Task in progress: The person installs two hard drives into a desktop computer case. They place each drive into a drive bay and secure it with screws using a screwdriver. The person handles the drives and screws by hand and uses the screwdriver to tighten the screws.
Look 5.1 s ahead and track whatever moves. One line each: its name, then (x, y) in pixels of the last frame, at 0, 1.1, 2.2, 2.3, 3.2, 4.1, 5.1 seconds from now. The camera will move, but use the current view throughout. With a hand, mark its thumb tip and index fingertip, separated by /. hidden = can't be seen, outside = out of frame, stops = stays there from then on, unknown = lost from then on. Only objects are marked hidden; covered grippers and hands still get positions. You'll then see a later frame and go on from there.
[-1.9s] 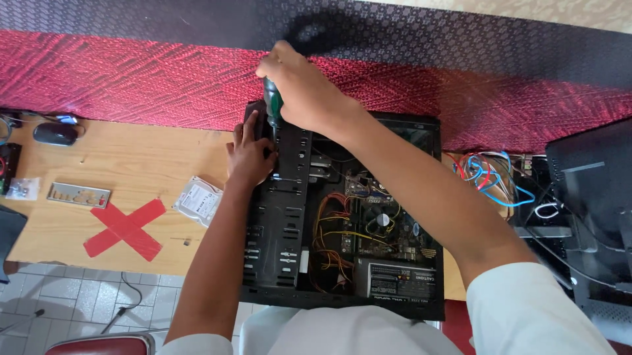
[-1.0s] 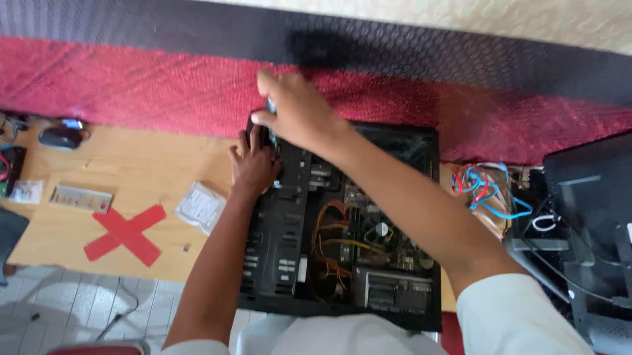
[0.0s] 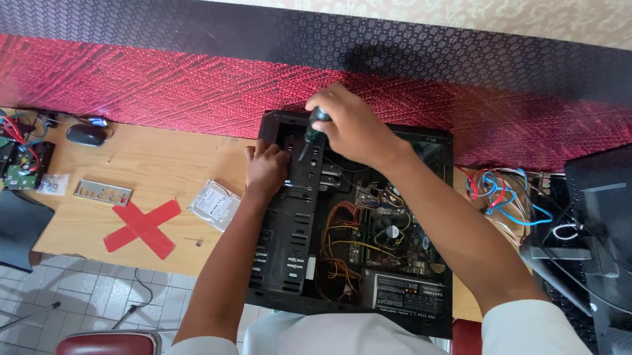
green-handled screwdriver: (311, 134) (294, 137) (275, 119) (278, 124) (284, 123) (280, 123) (279, 120)
left hand: (288, 159)/(285, 160) (288, 172)/(284, 169) (329, 178)/(331, 164) (331, 177)/(330, 162) (331, 178)/(332, 162) (332, 175)/(331, 161) (335, 175)/(333, 162)
right hand: (311, 124)/(310, 112) (294, 131)/(288, 114) (273, 124)/(264, 111) (271, 127)/(269, 112) (276, 117)/(276, 103) (270, 125)/(274, 108) (269, 119)/(269, 103)

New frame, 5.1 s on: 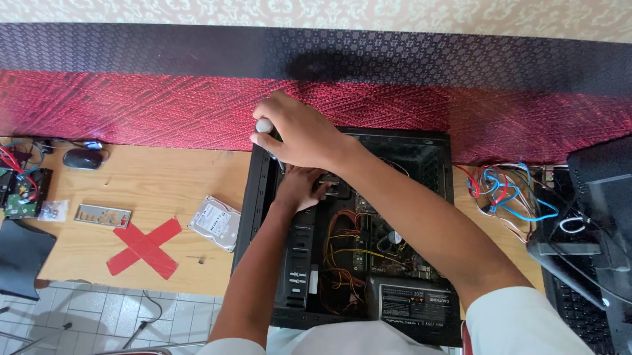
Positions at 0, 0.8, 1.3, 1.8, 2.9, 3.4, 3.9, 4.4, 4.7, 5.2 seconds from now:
green-handled screwdriver: (269, 138) (280, 144) (275, 149) (277, 143) (278, 153) (272, 140) (271, 142) stops
right hand: (258, 138)/(257, 122) (267, 138)/(260, 121) (269, 143)/(259, 127) (269, 140)/(258, 119) (275, 152)/(260, 142) (261, 150)/(257, 125) (264, 146)/(258, 125) (272, 137)/(256, 125) (262, 137)/(260, 122) (272, 134)/(262, 122)

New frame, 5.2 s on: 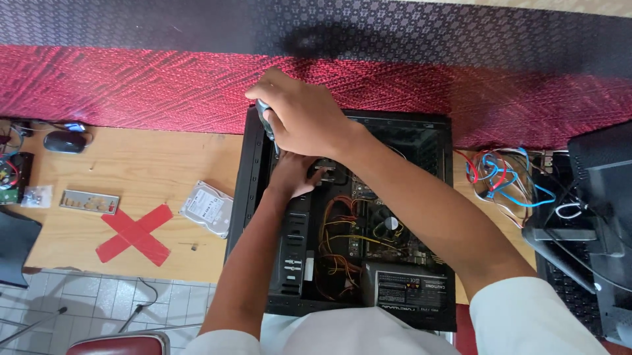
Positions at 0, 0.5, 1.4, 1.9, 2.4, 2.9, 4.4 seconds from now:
green-handled screwdriver: (269, 127) (271, 128) (322, 97) (446, 201) (497, 216) (482, 212) (473, 208)
silver hard drive with white label: (207, 208) (207, 208) (207, 208) (207, 208) (207, 208) (207, 208) (216, 182)
left hand: (324, 170)/(325, 154) (323, 171)/(325, 155) (321, 170)/(322, 157) (310, 154)/(311, 159) (181, 221)/(191, 234) (230, 209)/(198, 225) (232, 199)/(201, 189)
right hand: (265, 116)/(253, 103) (252, 124)/(258, 95) (362, 66)/(366, 67) (420, 218)/(420, 219) (468, 221)/(465, 221) (455, 218)/(454, 217) (447, 213)/(445, 214)

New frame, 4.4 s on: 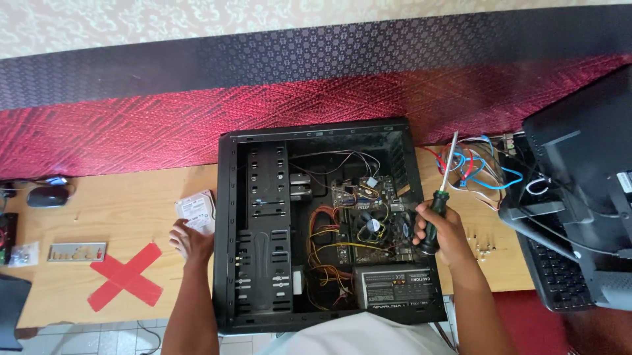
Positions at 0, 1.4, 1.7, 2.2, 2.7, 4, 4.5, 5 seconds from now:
green-handled screwdriver: (440, 199) (443, 266) (443, 282) (410, 237) (392, 242) (418, 187) (366, 172) (370, 167)
silver hard drive with white label: (196, 214) (346, 292) (343, 290) (336, 281) (345, 300) (365, 192) (336, 188) (334, 173)
left hand: (218, 229)/(186, 224) (294, 316)/(295, 287) (288, 296)/(300, 285) (319, 308)/(312, 250) (341, 320)/(330, 270) (278, 256)/(272, 244) (266, 258)/(265, 253) (269, 257)/(268, 253)
right hand: (418, 208)/(417, 209) (380, 275)/(408, 270) (377, 277)/(405, 276) (371, 258)/(389, 257) (369, 269)/(380, 262) (387, 203)/(404, 205) (348, 193)/(360, 190) (348, 181)/(359, 181)

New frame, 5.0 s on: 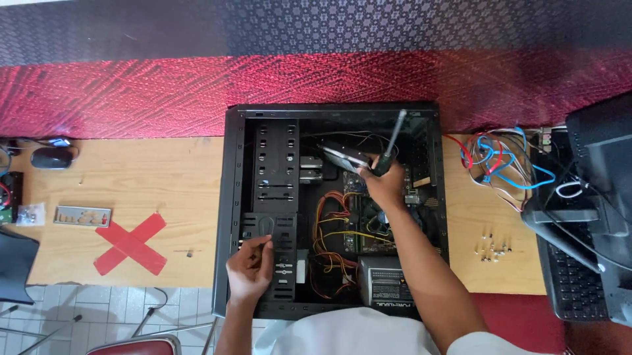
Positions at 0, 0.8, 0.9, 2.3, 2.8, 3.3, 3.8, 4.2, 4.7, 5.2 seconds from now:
green-handled screwdriver: (387, 156) (391, 140) (390, 141) (353, 140) (365, 157) (373, 271) (365, 280) stops
silver hard drive with white label: (347, 160) (332, 152) (332, 152) (310, 152) stops
left hand: (271, 247)/(271, 242) (270, 246)/(269, 241) (271, 245)/(270, 241) (272, 244)/(272, 240) (252, 248)/(266, 242) (306, 242)/(303, 237) (308, 250)/(302, 241) (311, 249)/(304, 240) (309, 252)/(309, 239) (305, 241)/(310, 240)
right hand: (361, 168)/(373, 169) (350, 163)/(372, 152) (351, 163)/(371, 153) (324, 154)/(334, 157) (344, 169)/(355, 170) (383, 296)/(377, 281) (380, 301)/(365, 283) (378, 301)/(364, 279) (379, 298)/(369, 275) (380, 298)/(370, 279)

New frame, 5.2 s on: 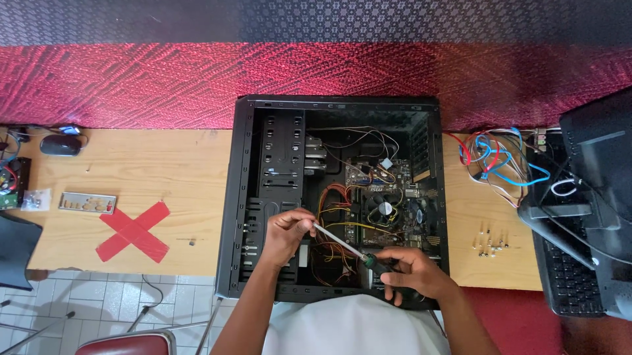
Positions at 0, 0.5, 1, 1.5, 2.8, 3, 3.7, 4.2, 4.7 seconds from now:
green-handled screwdriver: (367, 259) (371, 265) (409, 216) (398, 205) (427, 191) (426, 190) (393, 169) (345, 124) (337, 119)
small silver screw: (314, 224) (315, 227) (378, 156) (358, 146) (382, 161) (380, 160) (322, 136) (290, 126) (289, 126)
left hand: (310, 222)/(315, 222) (310, 224)/(317, 210) (307, 217)/(311, 214) (297, 210)/(312, 220) (340, 177)/(334, 138) (345, 173)/(336, 143) (345, 168)/(334, 151) (345, 162)/(334, 147) (344, 163)/(334, 151)
right hand: (382, 279)/(372, 263) (408, 290)/(379, 266) (434, 254)/(425, 224) (423, 245)/(420, 218) (460, 205)/(446, 195) (459, 206)/(445, 191) (439, 187)/(439, 174) (373, 124)/(389, 105) (357, 119)/(372, 99)

